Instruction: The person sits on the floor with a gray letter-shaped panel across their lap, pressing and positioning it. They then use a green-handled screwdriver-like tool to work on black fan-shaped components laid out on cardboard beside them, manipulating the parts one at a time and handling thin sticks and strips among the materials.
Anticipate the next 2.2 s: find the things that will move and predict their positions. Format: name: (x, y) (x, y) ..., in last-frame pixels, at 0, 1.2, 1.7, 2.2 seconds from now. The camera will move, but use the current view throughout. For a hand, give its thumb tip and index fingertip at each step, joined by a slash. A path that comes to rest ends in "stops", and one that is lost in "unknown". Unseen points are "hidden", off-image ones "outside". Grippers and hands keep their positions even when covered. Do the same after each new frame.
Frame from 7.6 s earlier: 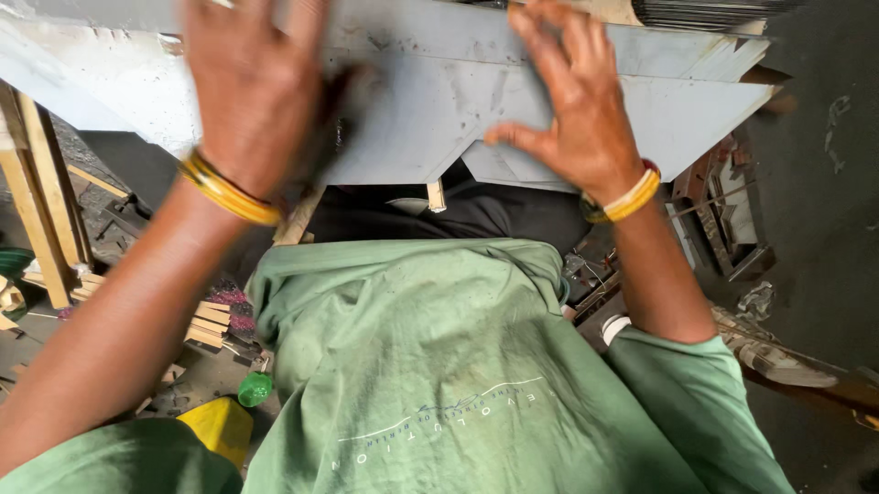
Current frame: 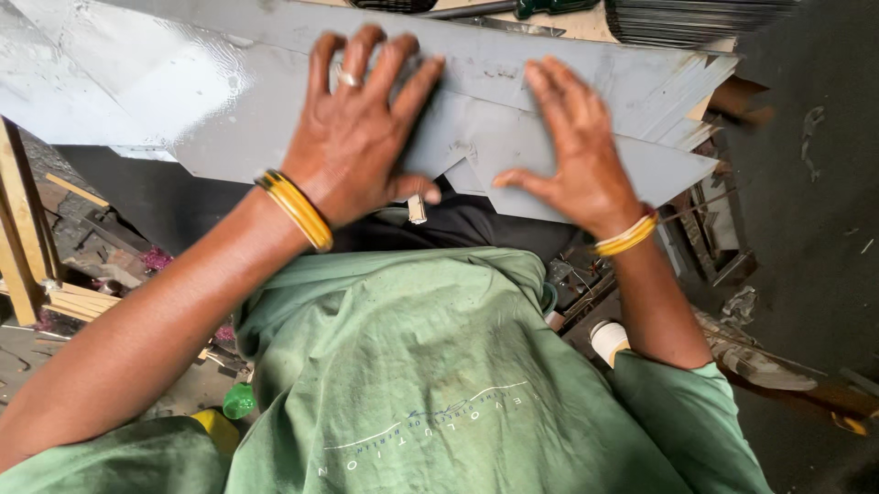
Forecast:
stack of gray notched metal sheets: (439, 117) (364, 91) stops
gray tapered metal sheet: (446, 137) (455, 56) hidden hidden
left hand: (427, 192)/(432, 48) outside unknown
right hand: (502, 181)/(544, 68) (600, 104)/(602, 94) outside outside

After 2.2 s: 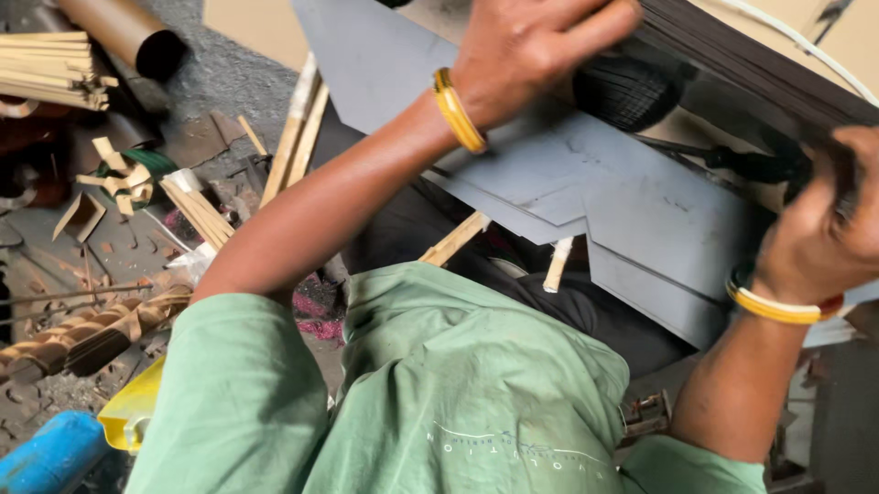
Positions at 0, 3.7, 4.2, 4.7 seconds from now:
right hand: (827, 179)/(830, 154) (805, 127)/(819, 132) (782, 129)/(805, 125) (646, 289)/(720, 183)

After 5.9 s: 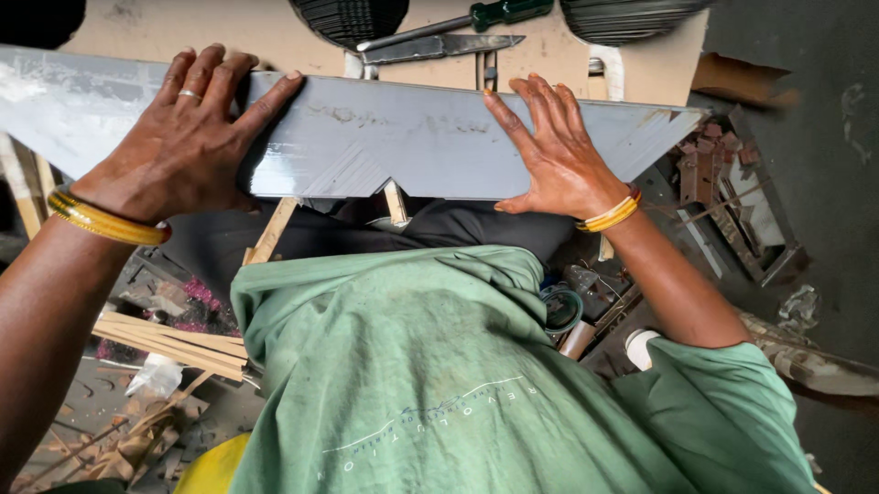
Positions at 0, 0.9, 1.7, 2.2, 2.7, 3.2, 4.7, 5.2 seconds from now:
stack of gray notched metal sheets: (378, 134) (378, 126) (382, 157) (367, 152) (365, 153) (379, 165) (373, 162) (410, 139)
left hand: (252, 207)/(295, 74) (238, 191)/(320, 83) (316, 262)/(342, 170) (333, 253)/(388, 238) (310, 242)/(291, 120) (268, 253)/(261, 118) (258, 250)/(276, 131) (259, 257)/(243, 122)
right hand: (503, 217)/(488, 95) (516, 206)/(483, 98) (516, 215)/(477, 120) (515, 215)/(480, 122) (513, 217)/(480, 124) (491, 238)/(470, 133) (683, 143)/(674, 134) unknown

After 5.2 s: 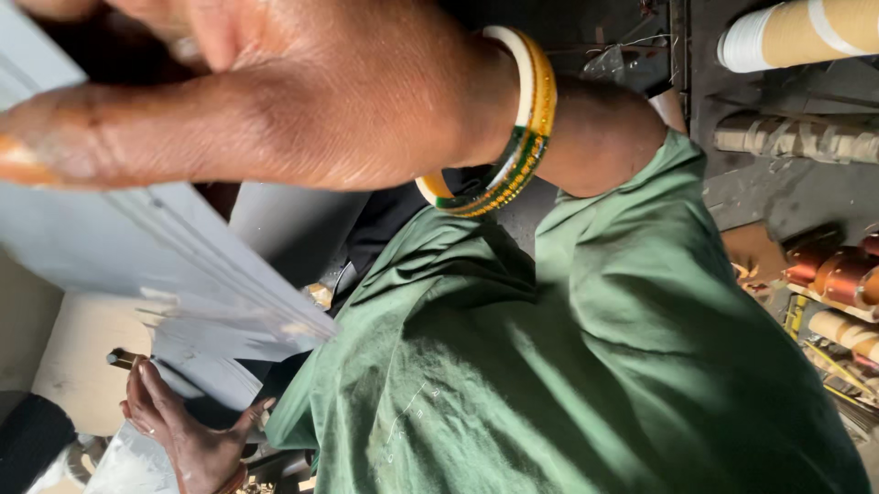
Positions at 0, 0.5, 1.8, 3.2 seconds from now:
thin bunch of gray notched metal sheets: (206, 309) (273, 286) (203, 355) (241, 327)
left hand: (273, 403)/(145, 365) (283, 415)/(174, 365) (246, 364)/(125, 370) (152, 379)/(147, 385)

